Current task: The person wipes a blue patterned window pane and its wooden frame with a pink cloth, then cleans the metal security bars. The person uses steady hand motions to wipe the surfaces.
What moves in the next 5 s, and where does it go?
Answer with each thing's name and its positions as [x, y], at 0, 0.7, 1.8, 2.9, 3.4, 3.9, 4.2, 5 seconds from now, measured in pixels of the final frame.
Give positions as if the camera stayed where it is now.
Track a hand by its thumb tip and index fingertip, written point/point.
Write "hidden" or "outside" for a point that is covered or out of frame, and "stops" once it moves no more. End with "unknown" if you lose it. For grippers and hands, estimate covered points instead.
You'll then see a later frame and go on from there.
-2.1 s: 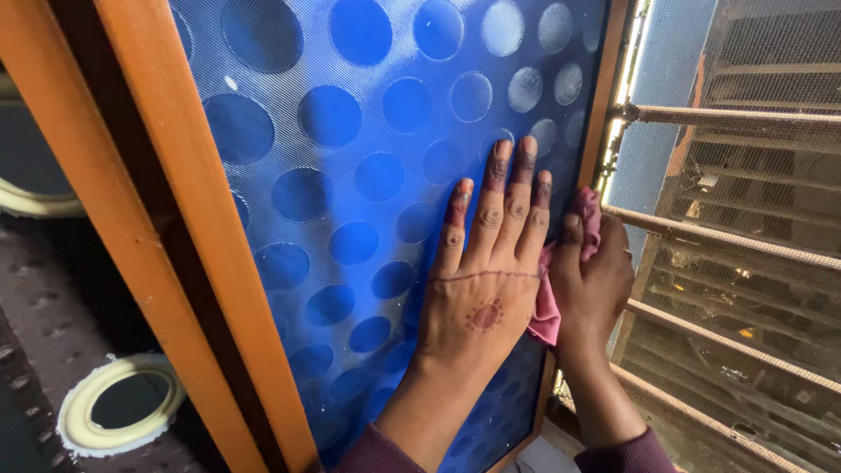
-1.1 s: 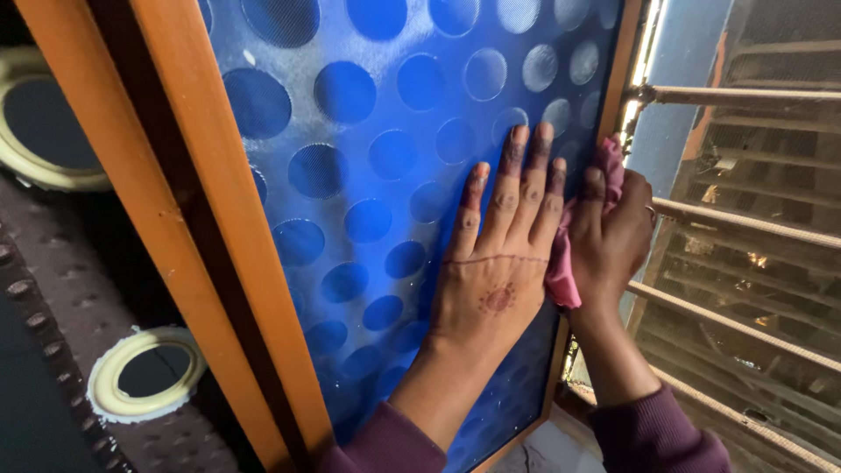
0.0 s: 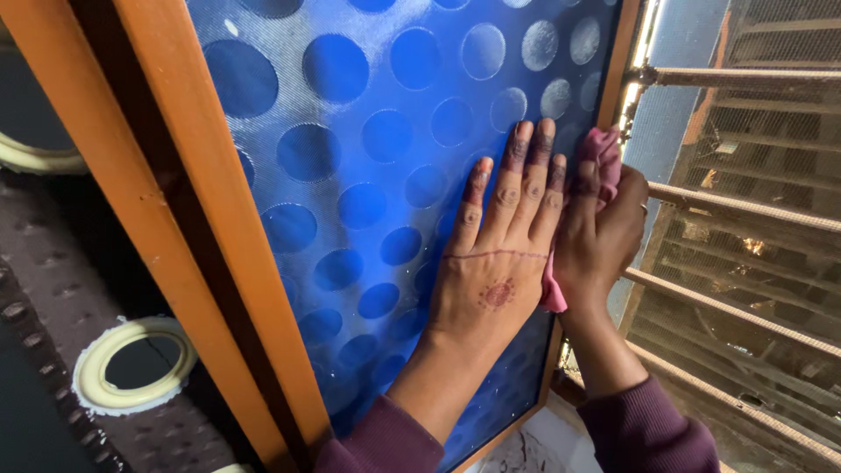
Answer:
pink cloth: [601, 160] [549, 329] [553, 323] [554, 320] [594, 191] [581, 254] [578, 261] [577, 280]
left hand: [542, 226]/[555, 147] [544, 246]/[556, 168] [545, 260]/[554, 189] [541, 265]/[552, 195] [537, 265]/[551, 191] [539, 260]/[553, 191] [542, 265]/[553, 193] [543, 266]/[556, 197]
right hand: [593, 158]/[594, 172] [580, 255]/[583, 269] [573, 263]/[575, 263] [572, 258]/[575, 260] [589, 183]/[592, 193] [575, 247]/[578, 260] [585, 242]/[581, 246] [572, 276]/[576, 276]

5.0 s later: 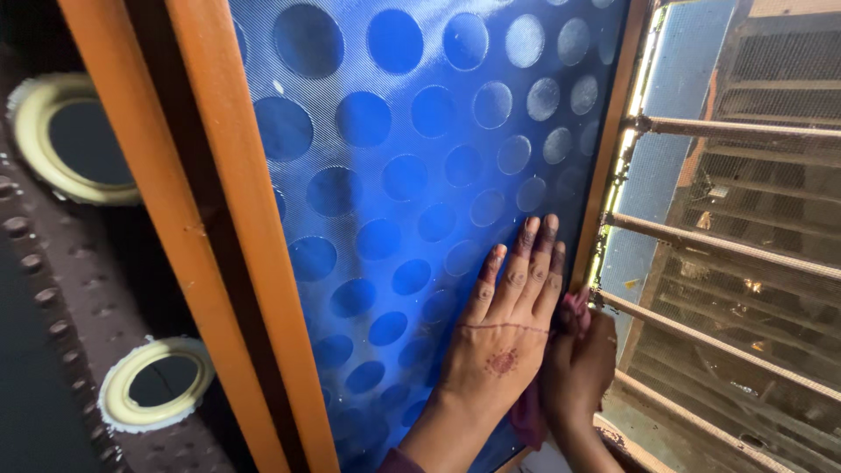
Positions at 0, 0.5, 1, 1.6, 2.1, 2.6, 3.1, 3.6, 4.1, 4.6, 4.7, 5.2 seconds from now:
pink cloth: [573, 315] [579, 268] [569, 325] [577, 282] [567, 334] [578, 279] [567, 342] [580, 285] [565, 342] [575, 301] [577, 308] [579, 299]
left hand: [542, 300]/[554, 238] [529, 328]/[541, 269] [535, 332]/[547, 273] [527, 358]/[536, 300] [526, 365]/[537, 306] [525, 361]/[533, 303] [525, 367]/[535, 308] [522, 369]/[542, 315] [531, 366]/[537, 317] [530, 376]/[533, 329] stops
right hand: [568, 311]/[572, 312] [571, 263]/[577, 264] [564, 324]/[570, 323] [571, 281]/[579, 288] [563, 334]/[567, 338] [572, 278]/[575, 288] [563, 334]/[559, 349] [580, 273]/[590, 281] [550, 358]/[576, 313] [571, 319]/[575, 306] [557, 337]/[574, 317] [573, 318]/[576, 299]

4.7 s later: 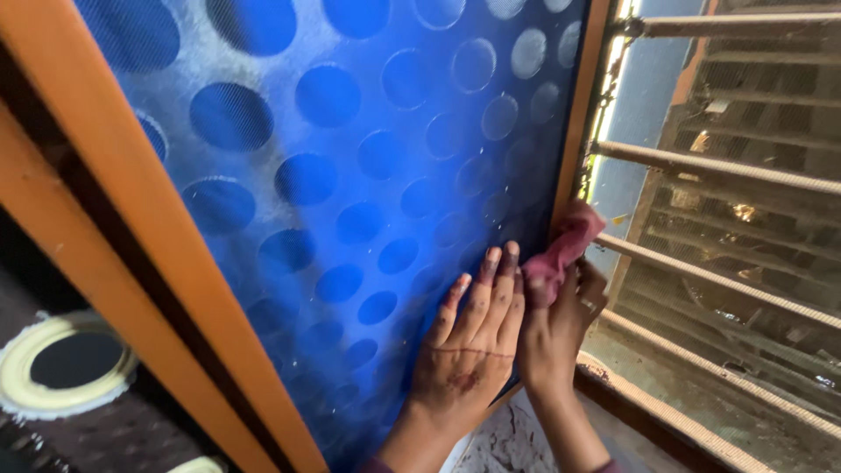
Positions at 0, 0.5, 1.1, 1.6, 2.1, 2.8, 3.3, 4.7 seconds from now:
pink cloth: [562, 247] [565, 237] [560, 273] [565, 251] [563, 311] [572, 276] [580, 272] [569, 299]
left hand: [507, 322]/[512, 270] [507, 322]/[512, 272] [511, 312]/[507, 289] [510, 324]/[510, 313] [519, 332]/[512, 309] [518, 322]/[514, 301] [521, 334]/[520, 322] [522, 336]/[520, 317]
right hand: [541, 279]/[560, 257] [558, 258]/[561, 238] [540, 292]/[554, 284] [552, 263]/[570, 237] [538, 320]/[564, 286] [545, 297]/[570, 251] [555, 282]/[573, 259] [543, 313]/[580, 267]

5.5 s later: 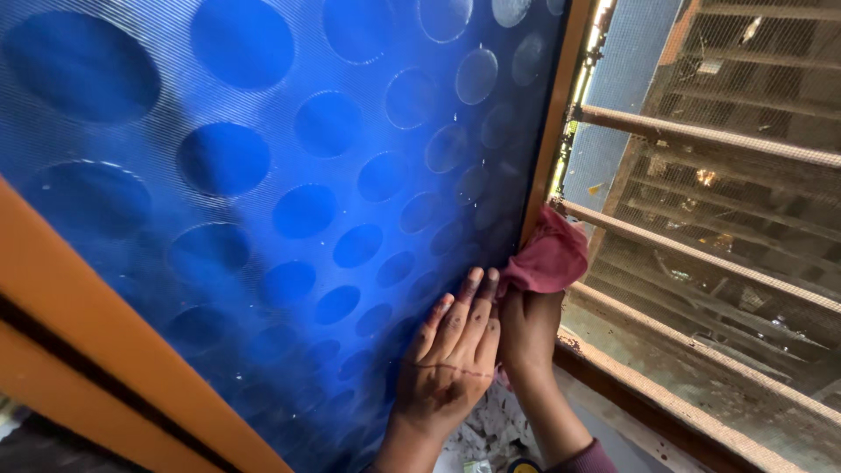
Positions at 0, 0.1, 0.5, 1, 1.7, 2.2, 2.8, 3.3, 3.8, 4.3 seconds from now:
pink cloth: [547, 256] [543, 266] [533, 304] [543, 268] [538, 264] [527, 300] [525, 332] [402, 366] hidden hidden
left hand: [487, 327]/[487, 299] [486, 323]/[486, 303] [486, 346]/[487, 320] [484, 349]/[482, 330] [491, 361]/[486, 337] [481, 350]/[479, 331] [481, 407]/[491, 358] outside/[400, 459] unknown
right hand: [515, 278]/[514, 268] [511, 285]/[512, 275] [501, 315]/[508, 294] [514, 286]/[521, 270] [513, 271]/[550, 232] [496, 296]/[530, 259] [495, 338]/[525, 318] [381, 422]/[388, 349] unknown

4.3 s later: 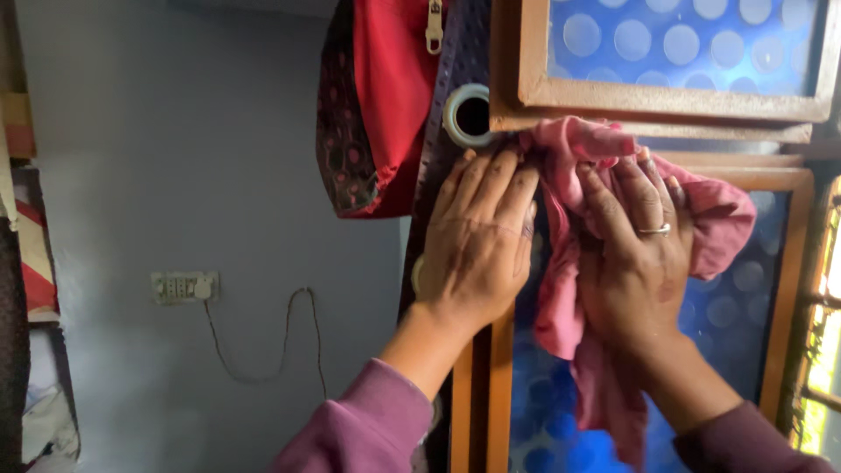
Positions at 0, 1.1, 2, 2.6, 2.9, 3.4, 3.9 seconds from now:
pink cloth: [598, 230] [657, 215] [675, 231] [685, 228] [638, 244] [649, 238] [653, 241]
left hand: [531, 215]/[532, 162] [546, 192]/[541, 149] [561, 219]/[561, 168] [560, 208]/[554, 157] [562, 208]/[560, 161] [561, 204]/[553, 160] [575, 200]/[556, 165]
right hand: [595, 225]/[593, 173] [670, 170]/[685, 137] [656, 179]/[672, 147] [697, 171]/[698, 154] [608, 173]/[608, 155] [621, 185]/[623, 153] [617, 165]/[636, 148]

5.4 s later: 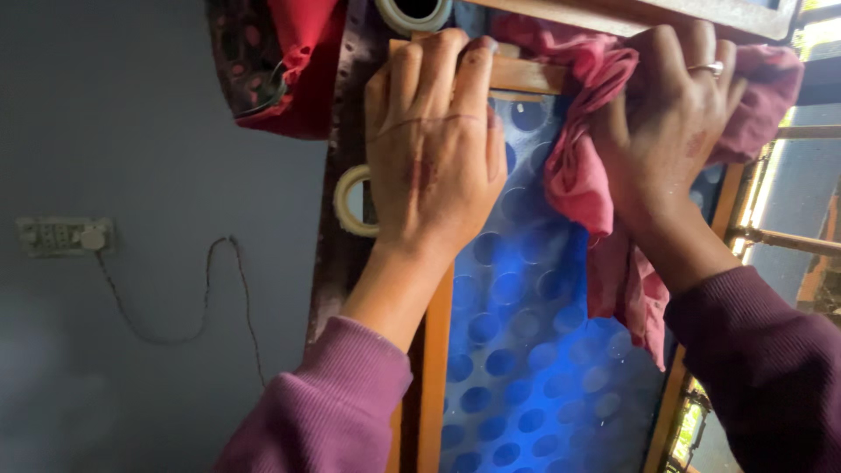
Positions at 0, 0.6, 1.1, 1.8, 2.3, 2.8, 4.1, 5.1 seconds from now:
pink cloth: [624, 158] [586, 162] [594, 154] [629, 157] [576, 181] [617, 177] [535, 176] [494, 326]
left hand: [496, 108]/[481, 39] [486, 107]/[475, 51] [486, 104]/[477, 41] [492, 113]/[484, 45] [492, 114]/[484, 50] [493, 115]/[487, 49] [482, 163]/[471, 72] [464, 373]/[412, 281]
right hand: [615, 84]/[636, 62] [531, 95]/[548, 47] [588, 78]/[607, 61] [627, 92]/[640, 65] [544, 111]/[567, 62] [607, 116]/[645, 49] [433, 165]/[456, 81] [406, 327]/[426, 258]

